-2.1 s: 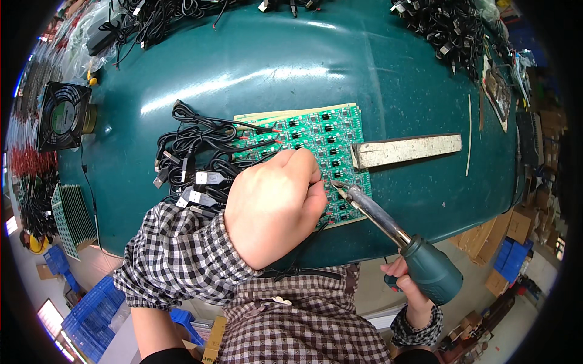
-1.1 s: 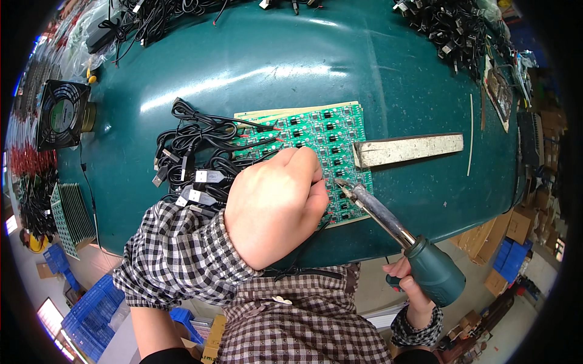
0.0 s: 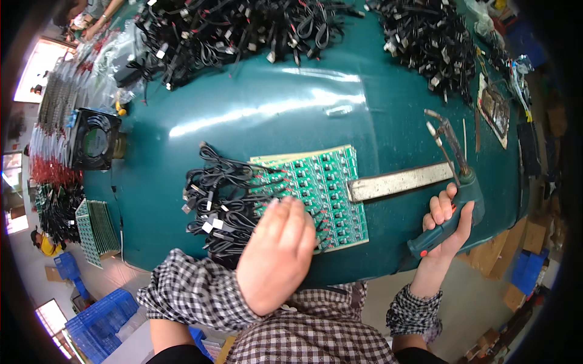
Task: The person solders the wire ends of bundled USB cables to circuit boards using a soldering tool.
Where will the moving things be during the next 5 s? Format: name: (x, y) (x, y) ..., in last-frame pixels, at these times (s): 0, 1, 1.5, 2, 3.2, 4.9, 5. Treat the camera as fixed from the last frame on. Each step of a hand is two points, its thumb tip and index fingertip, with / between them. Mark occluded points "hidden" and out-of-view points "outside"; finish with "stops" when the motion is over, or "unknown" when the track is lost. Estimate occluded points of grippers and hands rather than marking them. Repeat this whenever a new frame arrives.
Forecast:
green soldering gun: (466, 197) (467, 196) (469, 190) (426, 221) (421, 225) (444, 248) (438, 254)
bundled black USB cable: hidden (239, 73) (203, 133) (296, 260) (305, 269) (306, 194) (306, 193)
left hand: (310, 248)/(309, 216) (223, 95)/(231, 88) (187, 107)/(187, 100) (331, 252)/(326, 245) (339, 270)/(340, 263) (313, 198)/(311, 192) (312, 197)/(309, 191)
right hand: (474, 202)/(451, 188) (470, 199)/(452, 189) (472, 198)/(455, 185) (351, 244)/(375, 210) (360, 254)/(380, 218) (419, 268)/(419, 230) (415, 273)/(417, 235)

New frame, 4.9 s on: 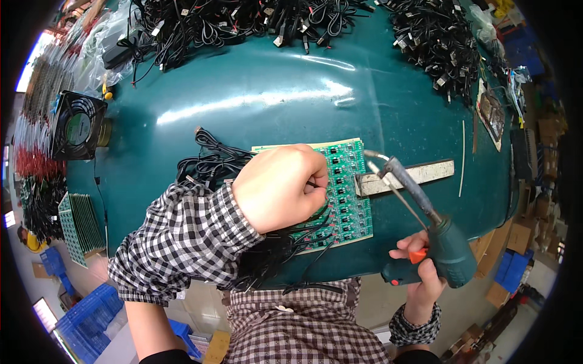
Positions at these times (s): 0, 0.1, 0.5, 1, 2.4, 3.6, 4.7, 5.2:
green soldering gun: (446, 242) (441, 248) (431, 258) (426, 259) (425, 259) (429, 261) (417, 264) (416, 266)
bundled black USB cable: (310, 187) (309, 186) (311, 186) hidden hidden (312, 198) (319, 198) (319, 199)
right hand: (424, 261)/(420, 224) (420, 266)/(418, 229) (403, 279)/(413, 246) (393, 281)/(408, 250) (389, 281)/(403, 251) (400, 283)/(412, 247) (383, 285)/(396, 256) (380, 287)/(394, 260)

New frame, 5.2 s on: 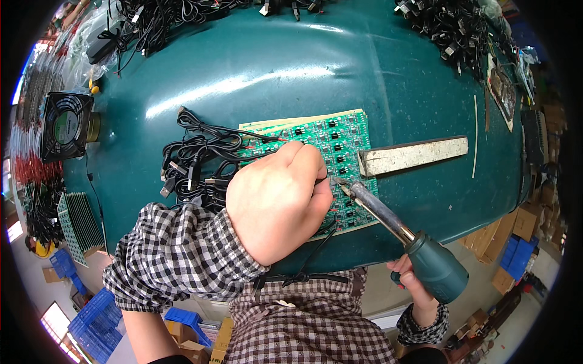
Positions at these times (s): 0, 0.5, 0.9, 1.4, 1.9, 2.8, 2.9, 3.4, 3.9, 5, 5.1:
green soldering gun: (428, 256) (433, 257) (474, 189) (477, 183) (473, 181) (473, 175) (473, 175) (474, 174) (473, 173) (459, 189) (458, 185)
bundled black USB cable: hidden hidden hidden hidden (260, 21) (248, 31) (249, 34) (256, 70) (264, 45) (330, 234) (333, 231)
bundled black USB cable: hidden hidden hidden hidden (245, 28) (232, 25) stops
left hand: (316, 183)/(310, 178) (316, 182)/(311, 178) (311, 193)/(307, 183) (244, 104)/(244, 73) (231, 46)/(259, 7) (244, 18)/(232, 10) (247, 18)/(243, 11) (246, 13)/(255, 13) (322, 76)/(315, 65) (365, 236)/(351, 224) (365, 231)/(352, 220)
right hand: (389, 278)/(404, 248) (396, 278)/(407, 247) (471, 209)/(450, 183) (476, 192)/(458, 173) (470, 188)/(455, 171) (471, 185)/(455, 168) (470, 184)/(455, 168) (470, 183)/(456, 167) (470, 181)/(454, 163) (392, 216)/(417, 177) (394, 218)/(417, 172)

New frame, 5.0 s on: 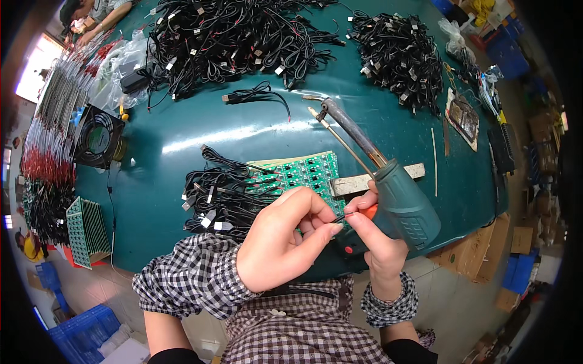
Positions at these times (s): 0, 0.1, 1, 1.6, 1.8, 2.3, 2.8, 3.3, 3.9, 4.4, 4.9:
green soldering gun: (399, 191) (400, 190) (394, 195) (421, 199) (420, 192) (421, 216) (414, 236) (412, 239) (405, 247) stops
bundled black USB cable: (308, 229) (311, 229) (311, 242) (235, 222) (284, 194) (288, 189) (290, 185) stops
left hand: (333, 230)/(322, 222) (334, 229)/(323, 221) (335, 234)/(329, 226) (270, 220)/(267, 220) (290, 194)/(288, 188) (297, 189)/(295, 186) stops
right hand: (351, 216)/(365, 187) (354, 218)/(367, 186) (351, 223)/(366, 190) (373, 226)/(392, 190) (382, 218)/(397, 186) (390, 238)/(396, 208) (394, 255)/(390, 228) (392, 260)/(389, 232) (375, 271)/(386, 240) (371, 272)/(384, 241) (369, 272)/(381, 242)

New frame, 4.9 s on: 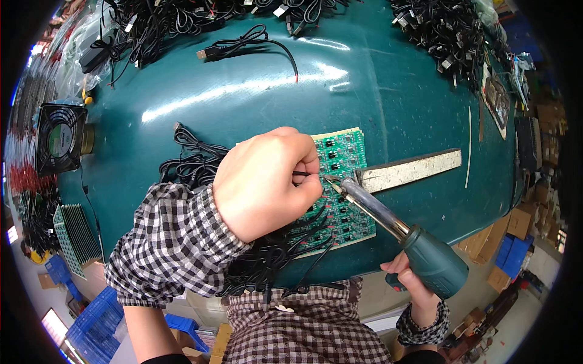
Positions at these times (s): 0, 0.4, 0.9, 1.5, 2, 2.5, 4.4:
green soldering gun: (425, 251) (430, 252) (425, 253) (539, 223) (490, 234) (433, 249) (425, 252)
bundled black USB cable: (300, 174) (300, 173) (298, 174) (284, 175) (294, 170) (297, 176) (296, 177)
left hand: (307, 178)/(303, 171) (305, 178)/(301, 171) (303, 178)/(299, 171) (296, 180)/(291, 174) (304, 174)/(298, 167) (310, 180)/(301, 172) (307, 179)/(301, 172)
right hand: (388, 277)/(403, 240) (393, 277)/(409, 238) (386, 278)/(401, 243) (530, 204)/(529, 190) (480, 243)/(474, 212) (401, 276)/(407, 247) (386, 278)/(394, 260)

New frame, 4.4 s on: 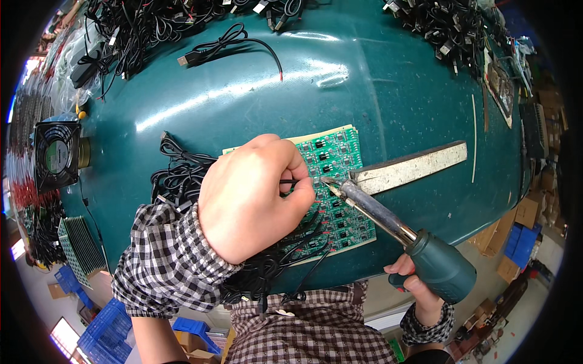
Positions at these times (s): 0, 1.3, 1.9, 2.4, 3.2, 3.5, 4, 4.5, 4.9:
green soldering gun: (430, 255) (426, 258) (433, 258) (443, 252) (452, 244) (454, 243) (458, 240) (457, 240) (460, 228)
bundled black USB cable: (287, 182) (286, 182) (286, 182) (284, 183) (294, 185) (307, 190) (301, 188) (305, 186) (295, 193)
left hand: (299, 183)/(292, 176) (298, 183)/(291, 176) (298, 183)/(291, 176) (297, 185)/(291, 176) (296, 193)/(301, 185) (301, 184)/(295, 180) stops
right hand: (388, 283)/(397, 263) (379, 292)/(391, 261) (395, 286)/(402, 257) (409, 278)/(412, 236) (432, 269)/(423, 229) unknown

